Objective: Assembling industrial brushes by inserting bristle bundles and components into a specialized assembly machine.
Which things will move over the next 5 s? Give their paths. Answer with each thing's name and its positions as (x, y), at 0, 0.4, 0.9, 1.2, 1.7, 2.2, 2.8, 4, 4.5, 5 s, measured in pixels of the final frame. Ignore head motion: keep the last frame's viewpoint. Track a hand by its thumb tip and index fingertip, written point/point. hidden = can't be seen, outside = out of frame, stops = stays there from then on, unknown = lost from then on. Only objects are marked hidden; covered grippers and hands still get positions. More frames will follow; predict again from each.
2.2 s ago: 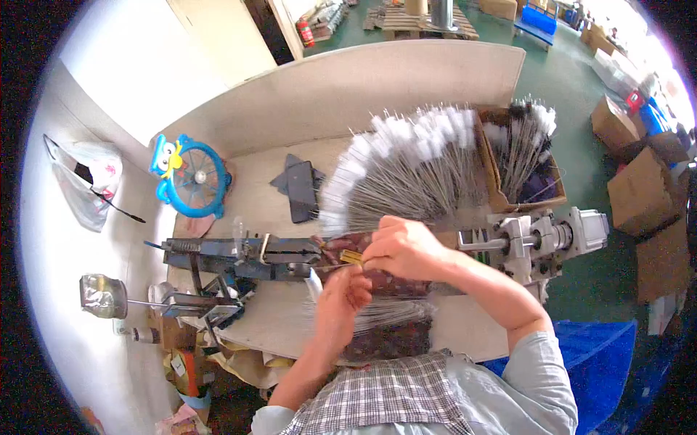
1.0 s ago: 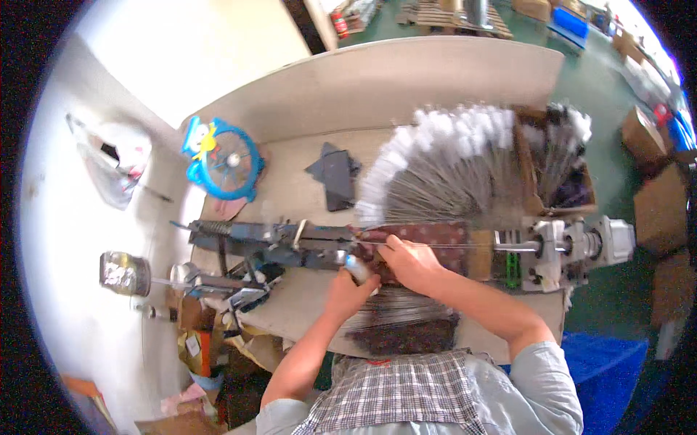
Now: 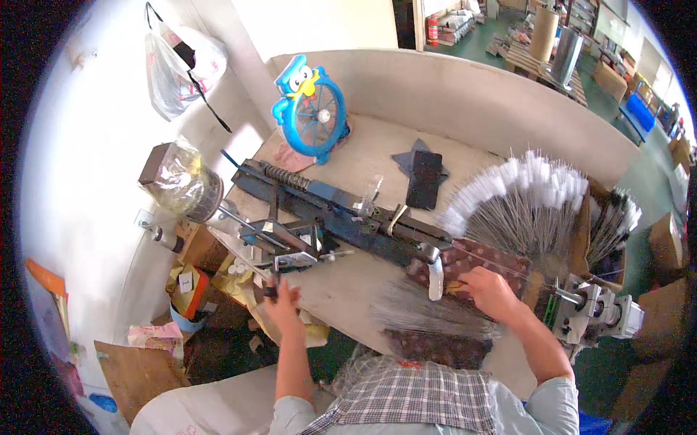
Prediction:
small yellow grooved block: (456, 288) (467, 290) (493, 266) (494, 269) (460, 244) (471, 254) (464, 247) (462, 251) (466, 251) (461, 260)
white bristle bundle: hidden (339, 256) (386, 272) (477, 266) (459, 249) (460, 251) (459, 252) (461, 253) (464, 252) (472, 254)
left hand: (283, 284)/(273, 281) (334, 254)/(342, 260) (383, 281)/(385, 282) (475, 269)/(478, 268) (454, 256)/(458, 261) (440, 249)/(460, 252) (450, 257)/(452, 256) (455, 259)/(455, 255) (457, 258)/(457, 253) (429, 250)/(458, 252)
right hand: (466, 291)/(461, 282) (479, 293)/(473, 281) (508, 271)/(507, 259) (507, 276)/(505, 264) (475, 250)/(480, 246) (467, 263)/(474, 246) (470, 270)/(474, 255) (474, 270)/(477, 254) (478, 271)/(483, 255) (488, 277)/(490, 267)

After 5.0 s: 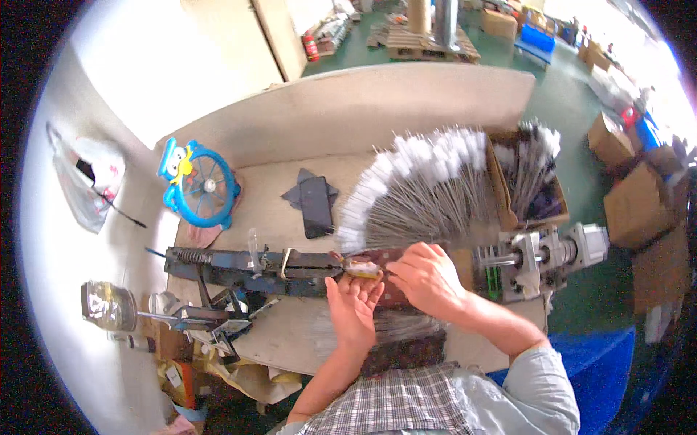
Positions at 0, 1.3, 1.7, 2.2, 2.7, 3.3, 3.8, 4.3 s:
white-wrapped clamp lever: hidden (360, 302) (307, 299) (308, 299) (308, 299) (332, 304) (353, 299) (348, 300)
thin metal wire stem: (452, 265) (452, 265) (452, 265) (418, 269) hidden hidden hidden hidden
thin metal wire stem: hidden hidden (394, 312) (445, 193) (439, 260) (418, 265) (412, 265) (412, 265)
white bristle bundle: (363, 266) (363, 266) (363, 266) (384, 278) hidden hidden hidden hidden
left hand: (328, 277)/(361, 266) (338, 304)/(344, 299) (297, 302)/(333, 310) (457, 278)/(455, 267) (434, 258)/(431, 245) (318, 290)/(332, 289) (363, 292)/(364, 290) (269, 309)/(282, 311)
right hand: (397, 279)/(394, 270) (440, 304)/(436, 301) (448, 314)/(444, 307) (490, 242)/(482, 233) (451, 265)/(450, 261) (347, 271)/(354, 268) (383, 291)/(377, 285) (387, 293)/(381, 280)

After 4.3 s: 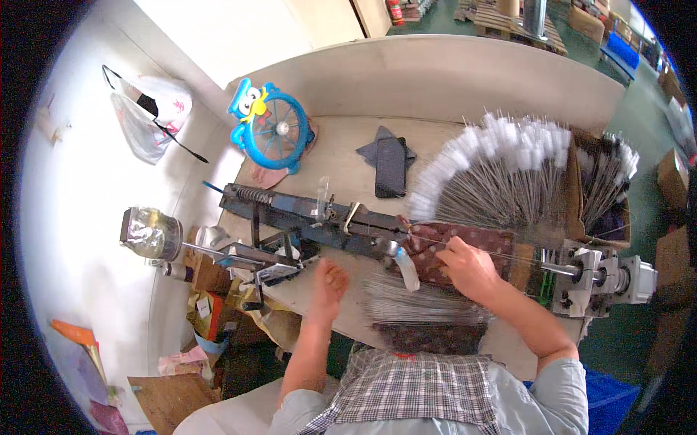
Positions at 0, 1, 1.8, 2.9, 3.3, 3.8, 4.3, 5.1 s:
small yellow grooved block: (437, 255) (444, 273) (477, 253) (426, 243) (435, 236) (421, 236) stops
white bristle bundle: hidden (321, 259) (458, 248) (419, 239) (417, 239) (424, 238) stops
left hand: (321, 262)/(333, 266) (312, 260)/(325, 263) (455, 255)/(461, 256) (397, 242)/(416, 238) (414, 244)/(419, 241) (424, 245)/(426, 243) stops
right hand: (444, 271)/(441, 257) (456, 277)/(447, 263) (486, 258)/(485, 247) (421, 253)/(428, 228) (430, 254)/(428, 238) (442, 257)/(441, 239) stops

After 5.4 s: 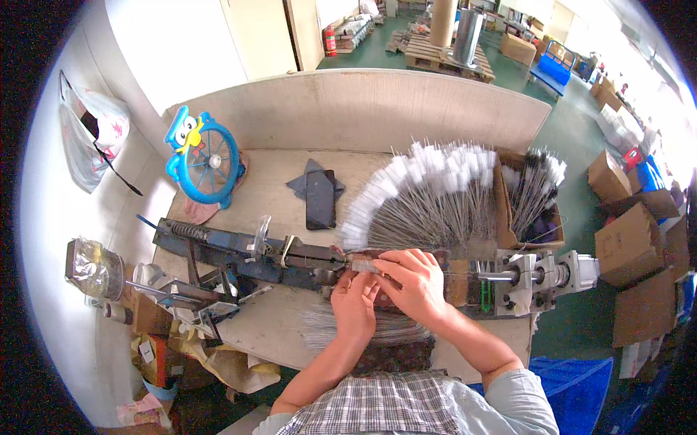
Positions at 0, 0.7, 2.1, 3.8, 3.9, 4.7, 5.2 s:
small yellow grooved block: (365, 265) (368, 273) (380, 272) hidden hidden (361, 287) (371, 300)
white-wrapped clamp lever: hidden hidden (320, 288) (291, 287) (351, 299) (345, 296) (345, 296)
thin metal wire stem: hidden hidden hidden (426, 271) (423, 271) (452, 274) (452, 274)
left hand: (362, 273)/(362, 267) (342, 280)/(358, 272) (297, 272)/(328, 283) (292, 279)/(318, 290) (350, 294)/(350, 308) (298, 290)/(300, 294) (243, 302)/(249, 304)
right hand: (381, 279)/(380, 264) (410, 293)/(408, 283) (460, 330)/(456, 323) (353, 268)/(358, 267) (352, 269)/(358, 269) (375, 295)/(370, 288) (389, 300)/(377, 292)

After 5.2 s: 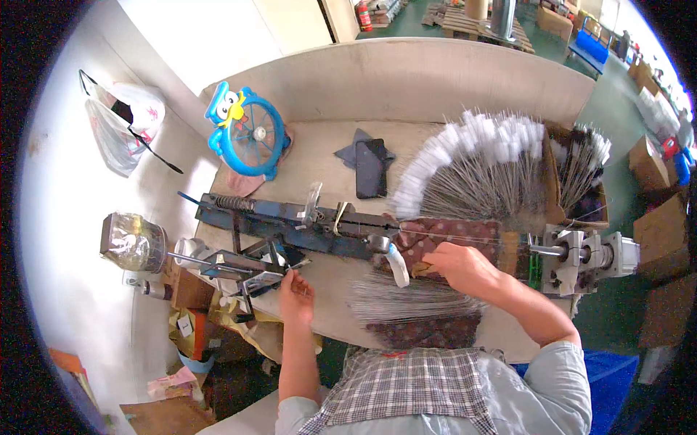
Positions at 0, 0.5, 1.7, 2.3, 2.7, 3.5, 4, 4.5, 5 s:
small yellow grooved block: (423, 269) (451, 243) (412, 232) (411, 233) (411, 234) (415, 233) (414, 240) (421, 246) (417, 247)
dark metal cutter lever: (247, 300) (247, 300) (247, 300) (247, 300) (247, 300) (247, 300) (247, 300) (247, 300) (227, 295)
white bristle bundle: (289, 269) (448, 236) (416, 230) (425, 229) (415, 233) (420, 231) (421, 233) (441, 232) (441, 232)
left hand: (289, 273)/(295, 274) (435, 246)/(441, 245) (392, 239)/(404, 238) (411, 241)/(410, 237) (410, 241)/(410, 238) (420, 241)/(415, 235) (407, 242)/(412, 236) (398, 258)/(406, 247) (217, 303)/(227, 302)
right hand: (439, 271)/(428, 262) (464, 243)/(461, 233) (417, 243)/(417, 221) (431, 247)/(428, 232) (430, 247)/(427, 233) (435, 247)/(434, 233) (446, 250)/(447, 241) (472, 267)/(472, 257) (485, 289)/(483, 285)

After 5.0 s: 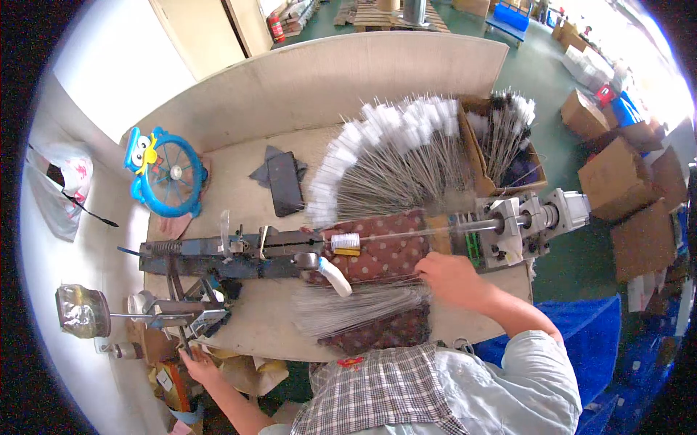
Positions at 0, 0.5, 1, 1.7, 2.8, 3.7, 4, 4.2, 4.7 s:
small yellow grooved block: (346, 251) (346, 251) (346, 251) hidden hidden (355, 262) (357, 269) (360, 243) (377, 249)
dark metal cutter lever: (184, 339) (201, 341) stops
thin metal wire stem: hidden hidden (376, 282) hidden (403, 232) (387, 235) stops
white bristle bundle: hidden hidden hidden hidden hidden hidden (236, 298) (251, 293) (365, 235)
left hand: (179, 349)/(187, 346) (287, 294)/(292, 285) (320, 283)/(357, 289) (402, 199)/(398, 204) (330, 270)/(326, 281) (237, 301)/(247, 302) (236, 301)/(242, 302) (249, 300)/(253, 299) (361, 245)/(365, 244)
right hand: (426, 277)/(423, 274) (431, 278)/(426, 274) (419, 282)/(409, 271) (444, 252)/(444, 248) (326, 245)/(334, 242) (362, 267)/(355, 261) (369, 267)/(357, 259) (376, 244)/(369, 234) (393, 245)/(386, 234)

